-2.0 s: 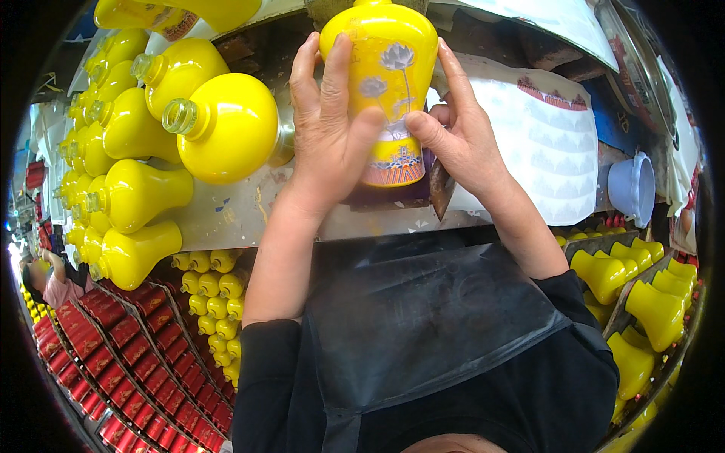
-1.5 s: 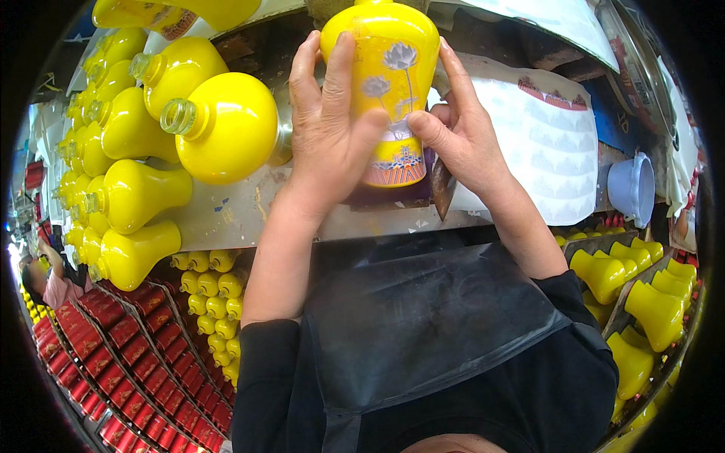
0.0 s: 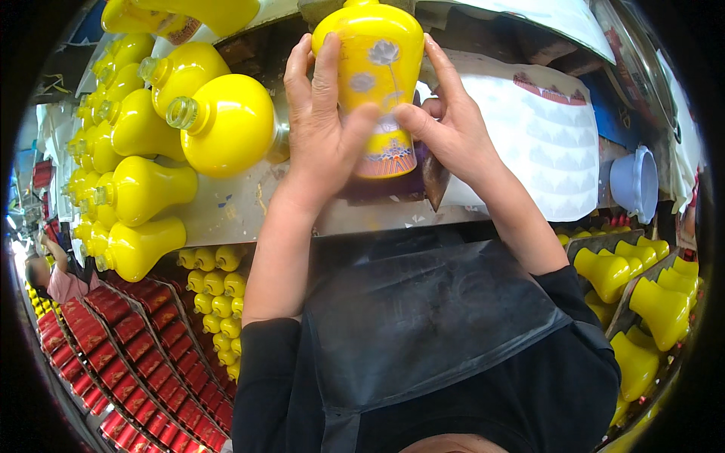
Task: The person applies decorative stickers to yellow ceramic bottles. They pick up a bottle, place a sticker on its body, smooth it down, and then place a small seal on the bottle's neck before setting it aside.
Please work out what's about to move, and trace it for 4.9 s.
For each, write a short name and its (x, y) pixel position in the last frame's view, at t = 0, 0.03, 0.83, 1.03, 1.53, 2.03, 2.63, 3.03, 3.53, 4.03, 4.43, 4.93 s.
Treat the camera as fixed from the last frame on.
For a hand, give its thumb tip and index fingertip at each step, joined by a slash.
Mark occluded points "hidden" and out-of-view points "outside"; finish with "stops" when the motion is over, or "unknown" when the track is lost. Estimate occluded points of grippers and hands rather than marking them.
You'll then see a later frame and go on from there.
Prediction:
brown flat scraper: (435, 182) (435, 183) (441, 178) (440, 180) (450, 176) (443, 147) (436, 135) (438, 137) (450, 125) (479, 66) (399, 85) (454, 105)
right hand: (397, 115)/(426, 46) (397, 115)/(426, 46) (408, 108)/(418, 48) (409, 108)/(420, 46) (432, 90)/(426, 50) (411, 76)/(411, 13) (383, 71)/(360, 30) (387, 71)/(366, 26) (389, 67)/(365, 17) outside/(445, 10) (427, 103)/(410, 86) (463, 85)/(445, 69)

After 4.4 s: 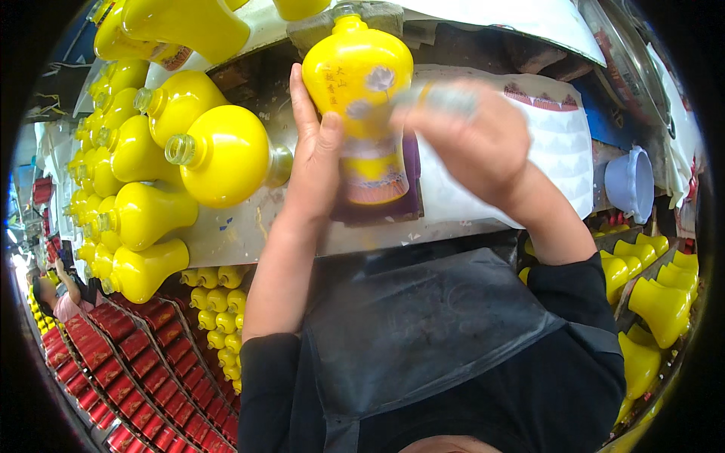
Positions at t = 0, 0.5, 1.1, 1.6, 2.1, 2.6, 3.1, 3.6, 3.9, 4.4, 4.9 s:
brown flat scraper: (387, 113) (444, 126) (420, 193) (422, 195) (436, 106) (376, 67) (392, 173) (380, 188) (411, 83) (425, 205) (423, 205)
left hand: (340, 108)/(293, 70) (350, 118)/(291, 81) (371, 138)/(293, 92) (370, 140)/(295, 93) (379, 147)/(298, 92) (380, 148)/(300, 89) (342, 122)/(302, 85) (335, 122)/(320, 85) (335, 120)/(323, 86) (344, 122)/(318, 89) (349, 123)/(314, 86)
right hand: (416, 129)/(398, 115) (452, 105)/(434, 89) (384, 135)/(403, 80) (378, 142)/(404, 81) (441, 109)/(445, 71) (391, 73)/(391, 36) (410, 181)/(407, 171) (407, 190)/(411, 187) (418, 86)/(425, 63) (393, 155)/(407, 102) (388, 158)/(406, 97)

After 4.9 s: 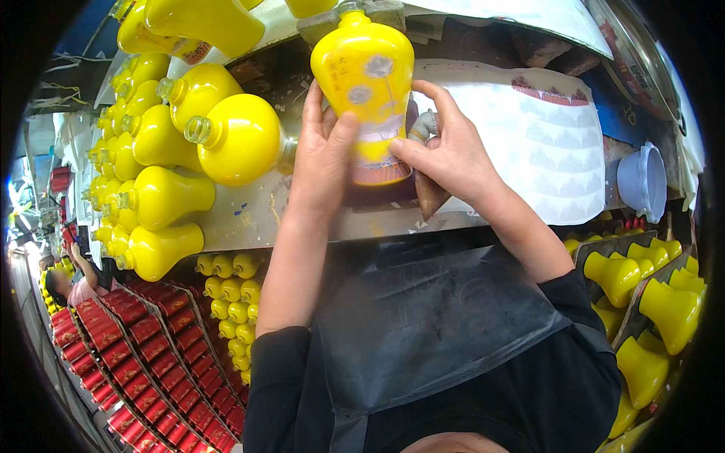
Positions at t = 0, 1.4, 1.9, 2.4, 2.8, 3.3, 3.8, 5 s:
brown flat scraper: (429, 193) (434, 175) (435, 174) (434, 173) (434, 174) (432, 174) (426, 178) hidden
left hand: (355, 111)/(325, 79) (358, 128)/(320, 86) (363, 135)/(320, 83) (360, 134)/(320, 82) (351, 126)/(322, 88) (356, 125)/(327, 88) (353, 120)/(341, 87) (312, 126)/(328, 100)
right hand: (394, 146)/(413, 89) (394, 114)/(412, 64) (399, 114)/(415, 63) (397, 115)/(413, 65) (397, 114)/(413, 65) (395, 115)/(413, 65) (394, 115)/(411, 58) (366, 200)/(354, 187)

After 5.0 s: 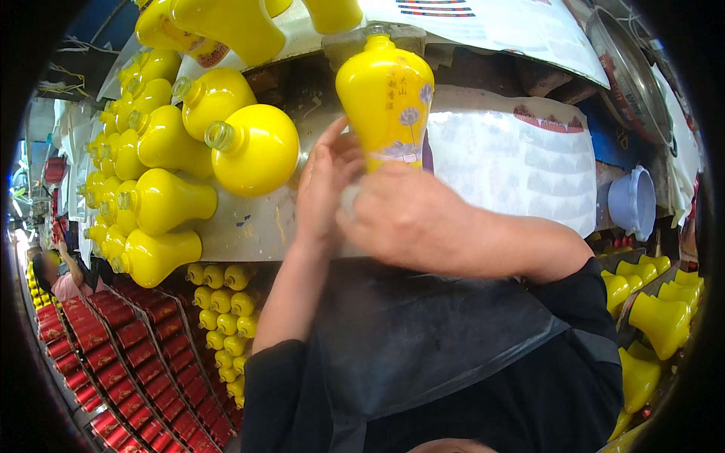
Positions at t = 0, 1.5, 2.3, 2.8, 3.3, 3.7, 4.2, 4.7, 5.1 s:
yellow bottle with lotus decal: (386, 119) (362, 116) (382, 117) (387, 118) (387, 118) (388, 120) (394, 120) (388, 112) (391, 111)
brown flat scraper: hidden (402, 137) (428, 60) (449, 153) (451, 140) (452, 139) (402, 53) (375, 151) (374, 175)
left hand: (327, 143)/(341, 118) (349, 189)/(347, 156) (394, 162)/(318, 95) (366, 78)/(347, 64) (356, 76)/(356, 64) (358, 71)/(361, 65) (351, 65)/(367, 60) (336, 62)/(358, 51) (339, 64)/(355, 54)
right hand: (378, 219)/(367, 205) (416, 148)/(421, 125) (442, 65)/(451, 41) (406, 111)/(396, 64) (403, 106)/(388, 59) (406, 110)/(392, 69) (425, 52)/(418, 32) (405, 171)/(378, 172) (418, 172)/(397, 168)

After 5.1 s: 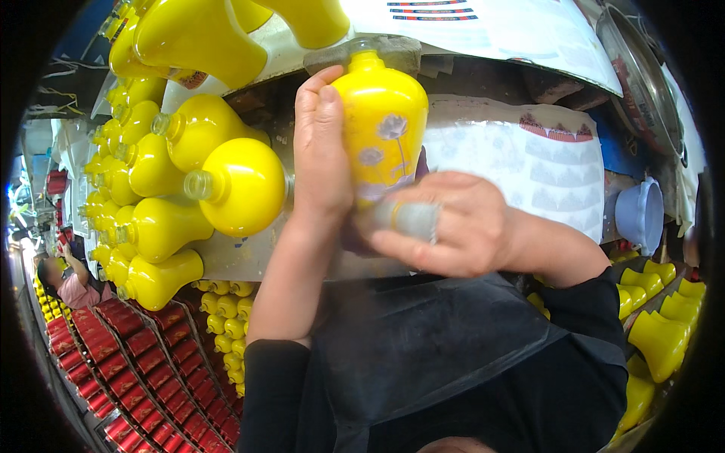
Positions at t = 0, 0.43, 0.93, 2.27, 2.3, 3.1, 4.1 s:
brown flat scraper: (362, 217) (404, 191) (422, 85) (406, 159) (416, 142) (392, 194) (435, 205)
left hand: (323, 87)/(342, 70) (357, 132)/(306, 86) (400, 185)/(307, 124) (391, 216)/(352, 156) (390, 215)/(350, 156) (382, 218)/(327, 163) (349, 125)/(320, 98)
right hand: (410, 209)/(386, 213) (429, 193)/(424, 189) (435, 108)/(444, 90) (410, 198)/(396, 183) (420, 179)/(412, 155) (427, 198)/(416, 189) (392, 144)/(418, 83)

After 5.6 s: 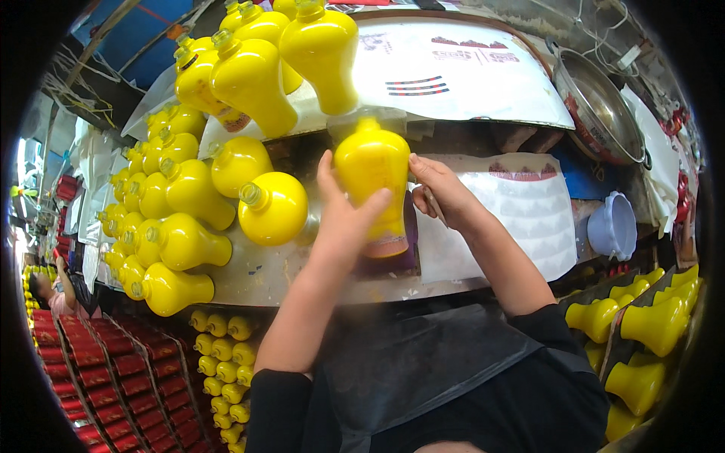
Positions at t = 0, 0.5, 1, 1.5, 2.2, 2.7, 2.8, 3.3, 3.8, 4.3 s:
yellow bottle with lotus decal: (376, 185) (376, 184) (376, 184) (376, 184) (382, 187) (378, 185) (378, 185) (378, 185) (385, 194) (384, 197)
brown flat scraper: (434, 206) (465, 155) (465, 150) (464, 180) (463, 166) (474, 186) (471, 181) (420, 183) (436, 206) (439, 210)
thin patterned sticker strip: (420, 94) (420, 94) (412, 97) (413, 107) (427, 113) (387, 157) (387, 144) (376, 133) (384, 152) (386, 158)
left hand: (383, 189)/(336, 159) (328, 224)/(294, 192) (248, 214)/(235, 194) (245, 216)/(241, 196) (351, 141)/(352, 128) (366, 126)/(392, 128) (367, 133)/(387, 142) (355, 129)/(350, 140) (358, 152)/(351, 153) (360, 155)/(355, 153)
right hand: (409, 158)/(394, 170) (459, 110)/(455, 101) (448, 102)/(442, 97) (457, 133)/(449, 122) (459, 120)/(449, 132) (415, 130)/(412, 144) (416, 125)/(412, 139) (394, 130)/(400, 140) (408, 149)/(413, 153) (409, 156)/(415, 159)

